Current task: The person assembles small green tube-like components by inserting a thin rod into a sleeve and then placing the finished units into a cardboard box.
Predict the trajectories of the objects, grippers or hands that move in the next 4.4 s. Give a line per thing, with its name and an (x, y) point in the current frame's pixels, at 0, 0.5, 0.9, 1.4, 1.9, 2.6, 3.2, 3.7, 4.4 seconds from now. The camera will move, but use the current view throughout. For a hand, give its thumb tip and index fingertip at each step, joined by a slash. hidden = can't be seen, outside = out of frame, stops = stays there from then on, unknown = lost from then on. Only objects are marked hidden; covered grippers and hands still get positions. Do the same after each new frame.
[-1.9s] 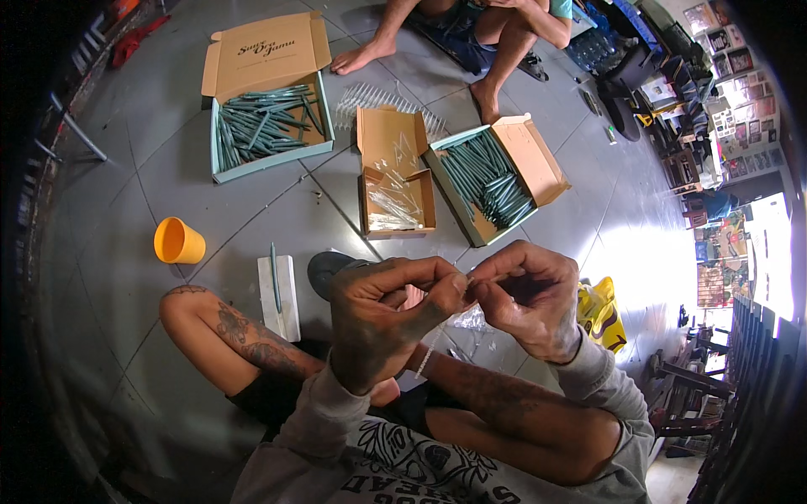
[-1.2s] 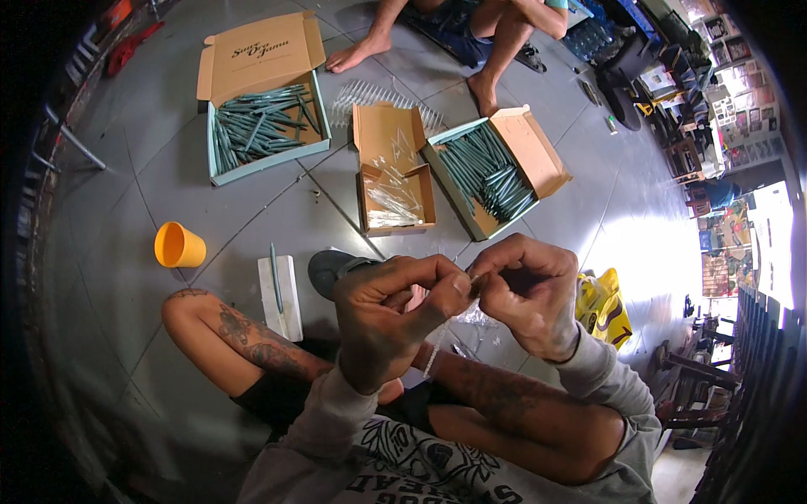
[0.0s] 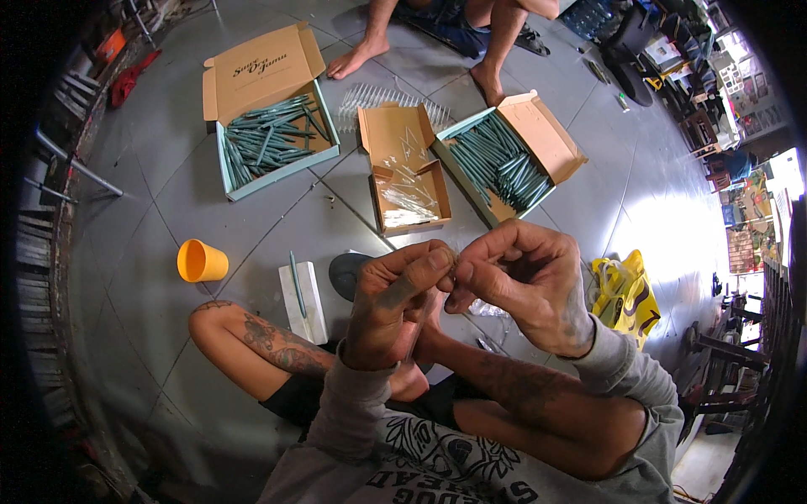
clear plastic sleeve: (422, 320) (425, 315) (428, 327) (447, 324) (447, 327) (446, 326) (458, 322) (449, 328) (436, 336)
left hand: (430, 251)/(451, 264) (432, 249)/(453, 260) (443, 261)/(455, 264) (451, 268)/(451, 264) (455, 275)/(458, 278) (447, 265)/(450, 263) (460, 271)/(444, 256) (477, 286)/(463, 256) (456, 274)/(463, 272)
right hand: (470, 274)/(465, 269) (478, 260)/(466, 263) (480, 267)/(478, 259) (478, 278)/(485, 267) (478, 277)/(479, 274) (476, 274)/(470, 271) (486, 263)/(476, 262) (492, 256)/(481, 256) (485, 280)/(482, 267)

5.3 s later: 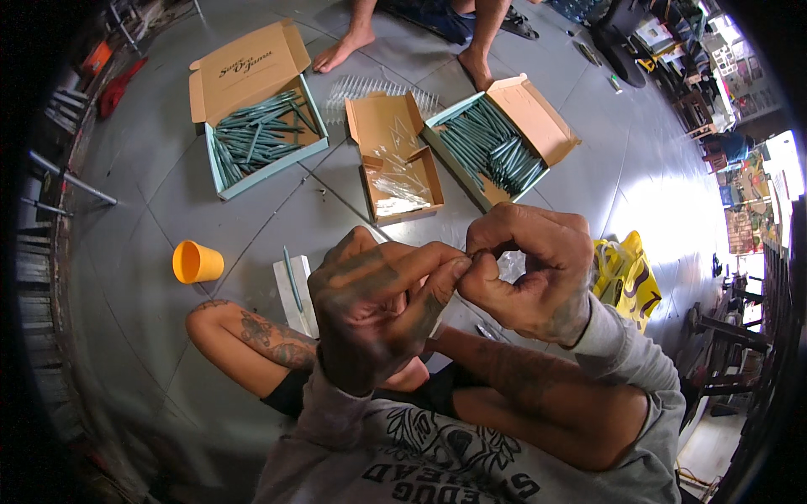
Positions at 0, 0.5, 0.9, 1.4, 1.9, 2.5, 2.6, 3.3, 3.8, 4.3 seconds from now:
clear plastic sleeve: (428, 309) (429, 301) (441, 252) (451, 252) (448, 303) (450, 307) (453, 307) (456, 314) (468, 316) (471, 313)
left hand: (452, 278)/(456, 261) (437, 244)/(443, 250) (427, 229)/(444, 248) (431, 226)/(449, 240) (448, 241)/(446, 234) (444, 246)/(440, 235) (451, 245)/(449, 236) (462, 256)/(452, 249) (471, 277)/(473, 252) (466, 283)/(473, 256)
right hand: (479, 258)/(485, 254) (475, 250)/(464, 251) (468, 245)/(461, 242) (472, 245)/(468, 239) (486, 237)/(469, 241) (487, 234)/(465, 239) (489, 234)/(468, 240) (492, 256)/(489, 249) (497, 260)/(501, 249) (495, 267)/(501, 253)

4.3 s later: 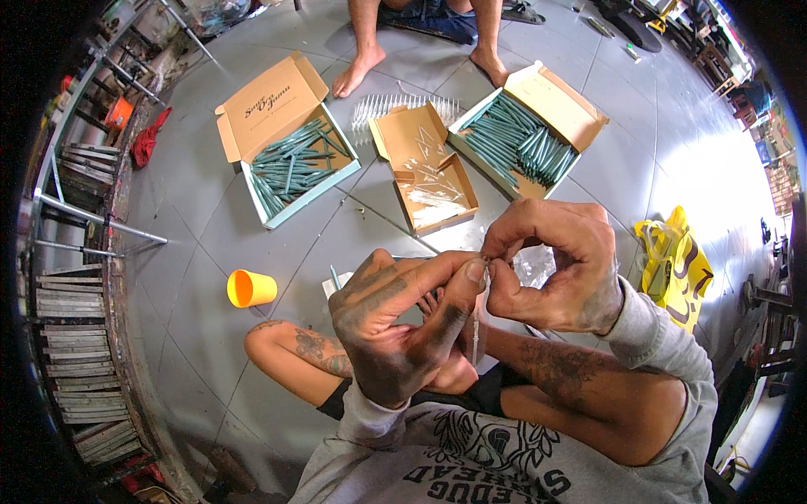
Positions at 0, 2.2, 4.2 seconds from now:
clear plastic sleeve: (478, 315) hidden (505, 303)
left hand: (471, 287)/(472, 260) (471, 258)/(453, 256) (488, 258)/(474, 250)
right hand: (501, 268)/(503, 254) (531, 271)/(541, 260) (530, 266)/(540, 261)

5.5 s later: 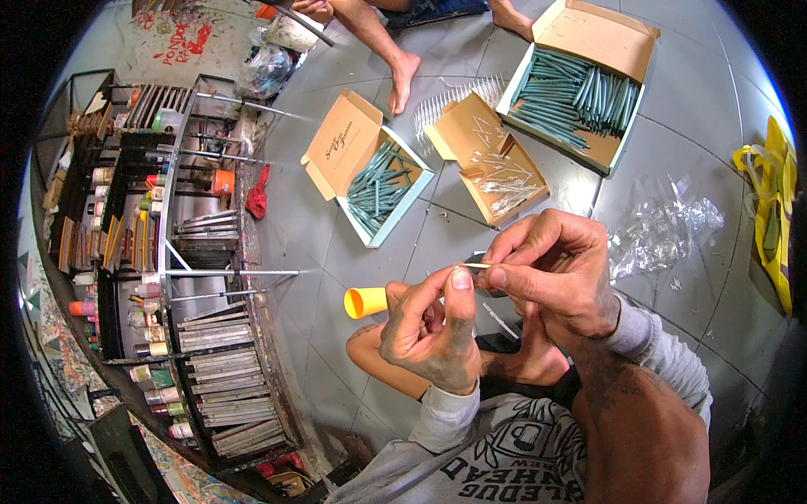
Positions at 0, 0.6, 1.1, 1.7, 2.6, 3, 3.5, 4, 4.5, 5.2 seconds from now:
clear plastic sleeve: (494, 316) (494, 317) (493, 318) (492, 320) (499, 317) (490, 274) (488, 277) (498, 233) stops
wooden toothpick: (496, 266) (497, 265) (498, 267) (500, 268) (521, 240) (528, 249) (536, 261) (545, 238) (545, 251) (545, 244)
left hand: (462, 271)/(447, 264) (464, 274)/(452, 268) (467, 276)/(453, 269) (468, 278)/(453, 269) (479, 281)/(461, 266) (484, 283)/(472, 271) (484, 284)/(470, 271) (500, 264)/(486, 251) (489, 259)/(477, 245) (477, 251)/(475, 240)
right hand: (500, 278)/(518, 268) (500, 277)/(517, 267) (498, 277)/(517, 267) (497, 279)/(517, 268) (533, 264)/(516, 258) (508, 283)/(503, 260) (506, 277)/(504, 270) (511, 242)/(504, 236) (505, 252)/(505, 241) (510, 245)/(507, 238)

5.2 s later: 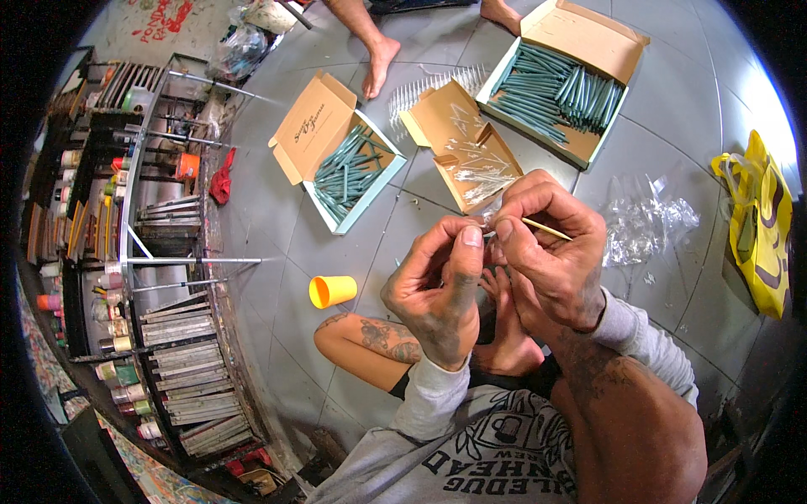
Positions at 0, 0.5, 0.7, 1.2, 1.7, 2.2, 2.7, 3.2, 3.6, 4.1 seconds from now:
clear plastic sleeve: (489, 219) (491, 214) (489, 211) (484, 206) (487, 233) (461, 263) (458, 250) (451, 241) (469, 257) (467, 253)
wooden toothpick: (543, 228) (548, 221) (547, 219) (548, 211) (546, 231) hidden hidden hidden hidden hidden
left hand: (470, 232)/(466, 222) (459, 225)/(465, 217) (457, 225)/(464, 217) (450, 220)/(457, 216) (460, 221)/(461, 215) (440, 237)/(452, 236) (433, 241)/(457, 238) (432, 249)/(460, 246) (434, 251)/(457, 245) (425, 253)/(459, 241)
right hand: (506, 228)/(503, 220) (508, 218)/(506, 217) (510, 216)/(505, 215) (514, 198)/(506, 203) (518, 225)/(513, 231) (523, 247)/(505, 221) (491, 265)/(471, 261) (494, 264)/(477, 262) (488, 266)/(473, 268) (469, 268)/(456, 262)

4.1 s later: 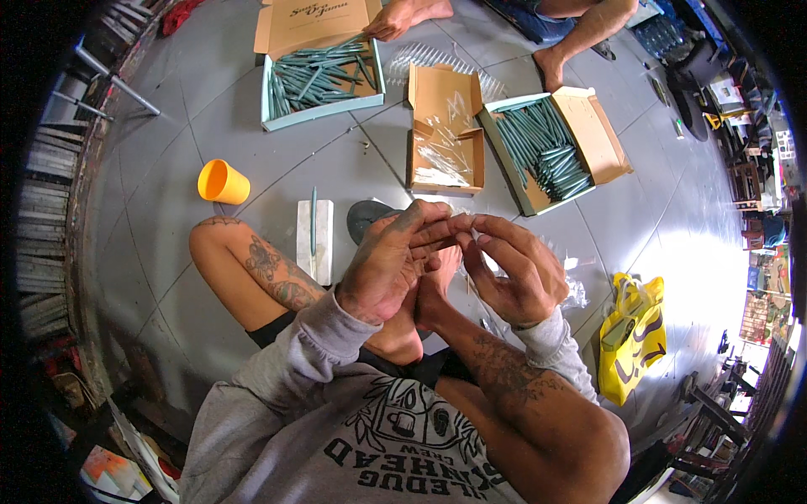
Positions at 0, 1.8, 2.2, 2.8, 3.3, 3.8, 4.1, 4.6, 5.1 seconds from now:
clear plastic sleeve: (474, 231) (494, 241) (535, 233) (372, 236) (318, 234) stops
left hand: (425, 205)/(449, 212) (456, 234)/(458, 221) (325, 204)/(319, 184) (320, 219)/(317, 202) (321, 199)/(323, 200) (319, 196)/(321, 195) (315, 194)/(320, 197) (311, 190)/(316, 197) (315, 198)/(318, 200)
right hand: (470, 245)/(489, 236) (513, 224)/(504, 221) (534, 209)/(527, 211) (368, 223)/(368, 224) (318, 218)/(321, 218) stops

